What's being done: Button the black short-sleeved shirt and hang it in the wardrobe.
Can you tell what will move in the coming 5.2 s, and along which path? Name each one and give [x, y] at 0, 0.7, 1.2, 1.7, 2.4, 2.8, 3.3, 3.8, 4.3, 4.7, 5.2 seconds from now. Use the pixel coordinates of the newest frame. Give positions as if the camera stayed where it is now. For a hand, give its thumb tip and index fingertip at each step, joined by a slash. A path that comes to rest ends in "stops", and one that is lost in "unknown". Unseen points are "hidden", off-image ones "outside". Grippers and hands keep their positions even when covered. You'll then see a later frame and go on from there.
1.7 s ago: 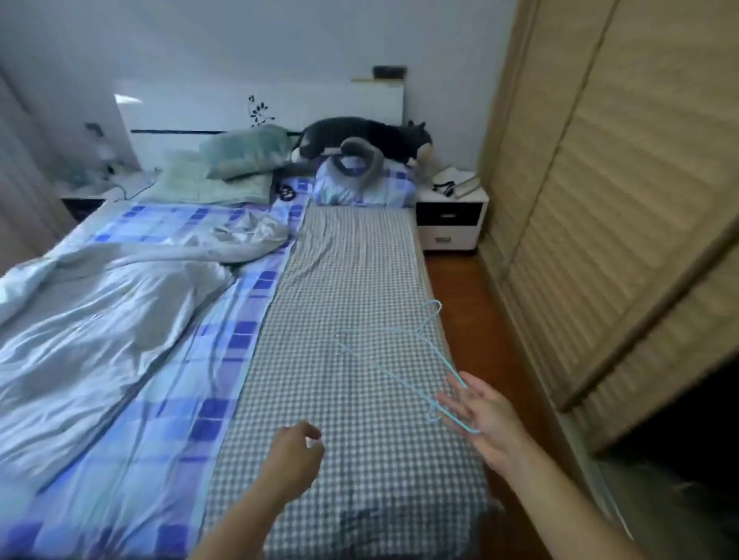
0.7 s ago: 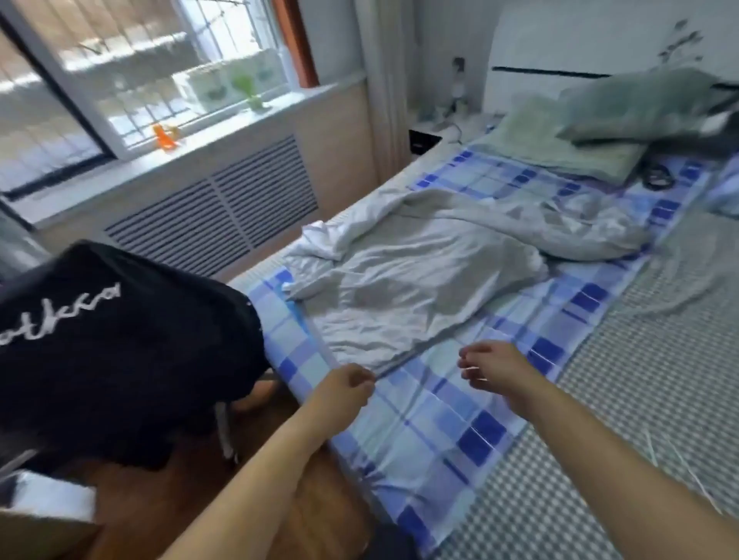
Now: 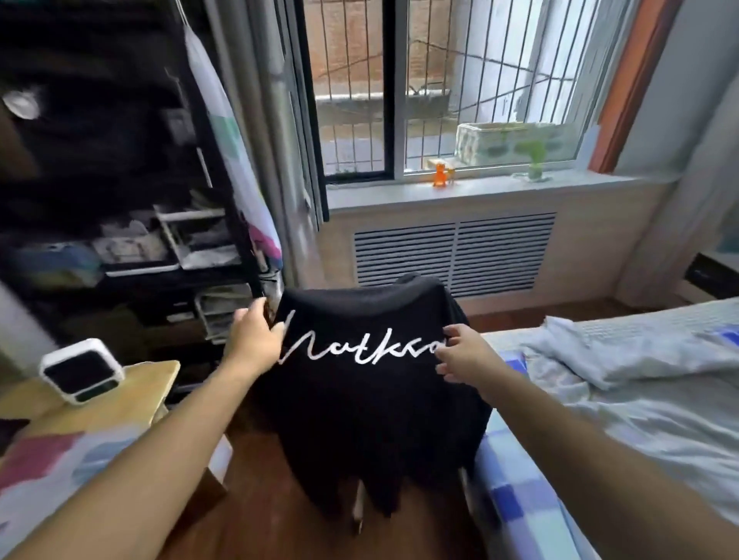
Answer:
black short-sleeved shirt: [369, 393] [360, 351] [559, 402] outside outside outside outside hidden outside outside outside
left hand: [281, 326]/[265, 305] [249, 263]/[260, 259] [559, 252]/[574, 239] unknown
right hand: [437, 352]/[442, 340] [492, 227]/[478, 227] outside unknown

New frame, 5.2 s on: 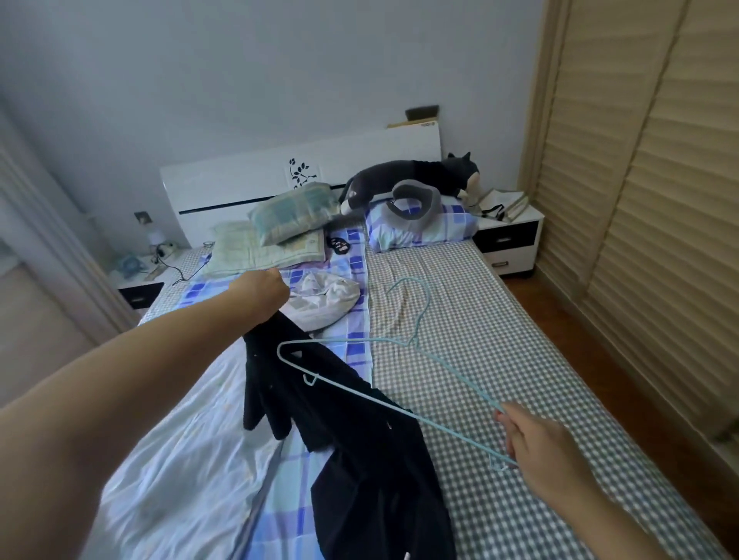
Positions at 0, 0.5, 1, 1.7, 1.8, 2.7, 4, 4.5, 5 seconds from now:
light blue clothes hanger: [404, 369] [382, 351] [376, 266] [309, 245] [323, 247] [381, 249] [475, 244] [438, 126] [393, 378]
black short-sleeved shirt: [352, 439] [367, 440] [352, 362] [304, 372] [316, 371] [431, 386] [507, 403] [459, 360] [419, 485]
left hand: [262, 297]/[266, 293] [345, 284]/[336, 298] [336, 207]/[359, 194] [252, 230]/[257, 238] [271, 235]/[277, 237] [403, 337]/[385, 272] [342, 336]/[313, 344] [320, 185]/[302, 227] [353, 397]/[351, 403]
right hand: [502, 418]/[491, 422] [470, 409]/[462, 405] [465, 341]/[444, 332] [422, 197]/[416, 215] [386, 217]/[378, 242] [407, 249]/[394, 244] [518, 235]/[501, 222] [505, 83]/[503, 108] [413, 373]/[412, 374]

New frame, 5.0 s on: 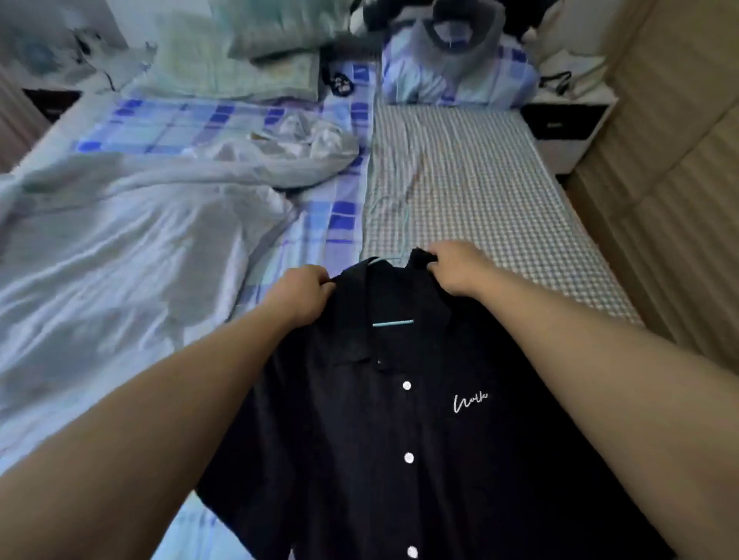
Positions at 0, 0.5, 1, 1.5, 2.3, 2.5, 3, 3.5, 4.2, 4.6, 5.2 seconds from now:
light blue clothes hanger: [395, 266] [383, 300] stops
black short-sleeved shirt: [410, 421] [391, 420] [407, 397] [403, 398] [402, 400] [402, 397] [400, 399] [402, 397] [403, 397] stops
left hand: [330, 284]/[325, 291] [358, 373]/[364, 348] [383, 334]/[379, 339] [384, 331]/[381, 338] [388, 337]/[388, 338] [386, 338]/[385, 338] [377, 343]/[385, 341] [375, 341]/[385, 338] [386, 330]/[390, 335] [383, 333]/[380, 349] [381, 338]/[388, 342]
right hand: [431, 263]/[428, 266] [413, 367]/[427, 361] [445, 305]/[443, 300] [399, 329]/[396, 321] [392, 341]/[387, 344] [392, 338]/[387, 340] [394, 344]/[387, 338] [387, 339]/[385, 329] [392, 341]/[393, 330] [391, 344]/[394, 340] [388, 344]/[387, 337]

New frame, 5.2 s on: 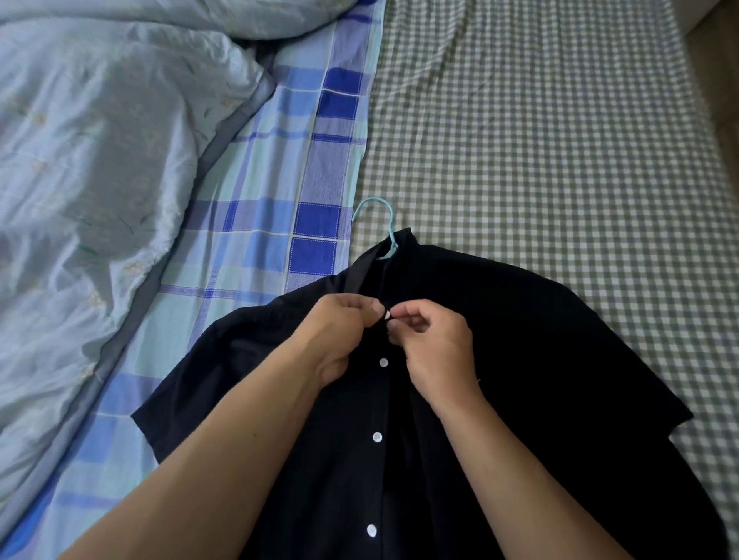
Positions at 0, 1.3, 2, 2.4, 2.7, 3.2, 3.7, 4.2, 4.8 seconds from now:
black short-sleeved shirt: [404, 416] [395, 431] [398, 414] [403, 413] [404, 414] [399, 421] stops
left hand: [380, 309]/[390, 318] [309, 290]/[291, 299] [309, 294]/[299, 266] [376, 334]/[373, 326] [377, 339]/[383, 342] [380, 345]/[382, 344] [382, 337]/[392, 346] [381, 345]/[387, 348] [380, 351]/[379, 348]
right hand: [390, 321]/[389, 313] [407, 215]/[415, 246] [441, 287]/[443, 269] [405, 334]/[404, 327] [396, 347]/[396, 343] [393, 354]/[386, 345] [388, 348]/[380, 338] [389, 353]/[386, 336] [408, 343]/[399, 338]

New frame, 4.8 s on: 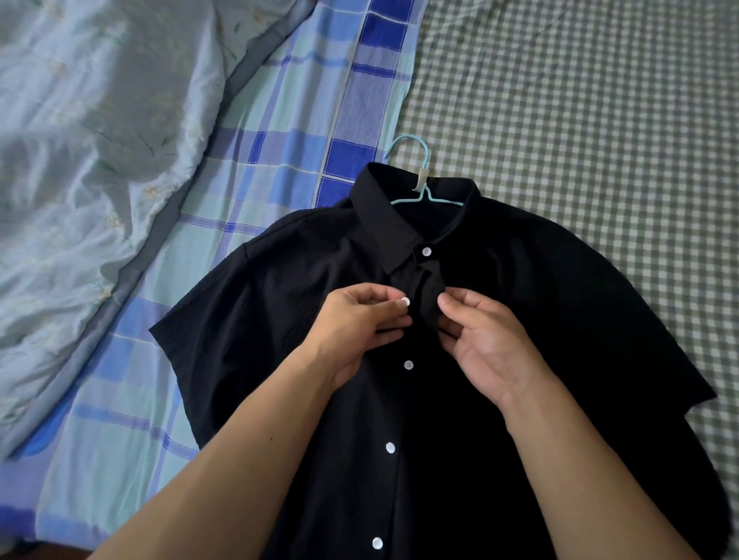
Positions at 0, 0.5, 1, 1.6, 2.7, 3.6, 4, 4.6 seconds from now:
black short-sleeved shirt: [421, 379] [421, 376] [421, 374] [421, 376] [415, 403] [393, 410] [400, 437] [399, 422]
left hand: [407, 304]/[406, 301] [411, 299]/[411, 297] [418, 291]/[419, 300] [407, 301]/[401, 284] [398, 363]/[405, 353] [399, 376]/[400, 378] [425, 397]/[405, 384] [396, 381]/[384, 377]
right hand: [437, 300]/[428, 293] [422, 303]/[419, 294] [425, 309]/[414, 298] [419, 297]/[415, 303] [434, 367]/[435, 371] [400, 378]/[405, 387] [404, 415]/[392, 401] [408, 376]/[409, 390]

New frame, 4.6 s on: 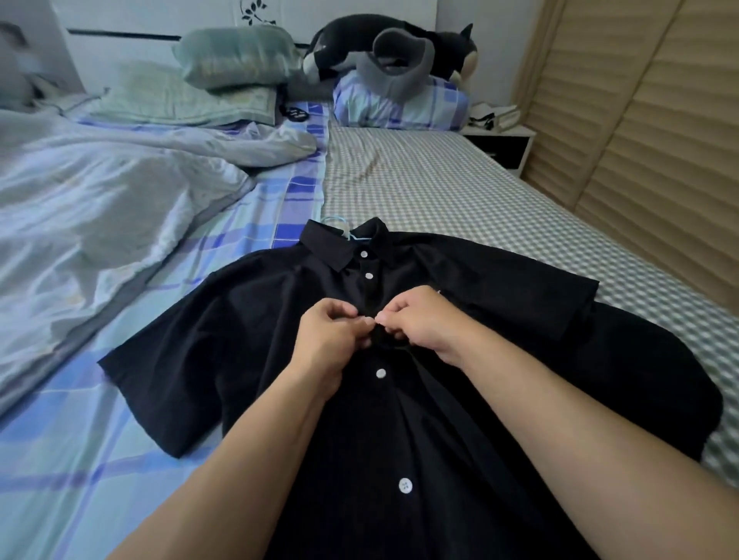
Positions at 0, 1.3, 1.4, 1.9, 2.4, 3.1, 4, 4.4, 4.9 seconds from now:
black short-sleeved shirt: [387, 375] [410, 413] [408, 413] [409, 411] [409, 409] [407, 408] [425, 438] [420, 441] [417, 440]
left hand: [369, 325]/[356, 316] [396, 380]/[395, 380] [398, 377]/[396, 377] [397, 374]/[395, 371] [386, 379]/[397, 377] [383, 377]/[367, 365] [417, 483]/[404, 485] [409, 486]/[410, 489] [407, 482]/[412, 490]
right hand: [377, 316]/[383, 329] [409, 361]/[411, 360] [410, 360]/[410, 358] [406, 365]/[401, 358] [418, 385]/[391, 372] [394, 370]/[397, 377] [436, 451]/[455, 453] [418, 472]/[425, 488] [413, 476]/[421, 487]

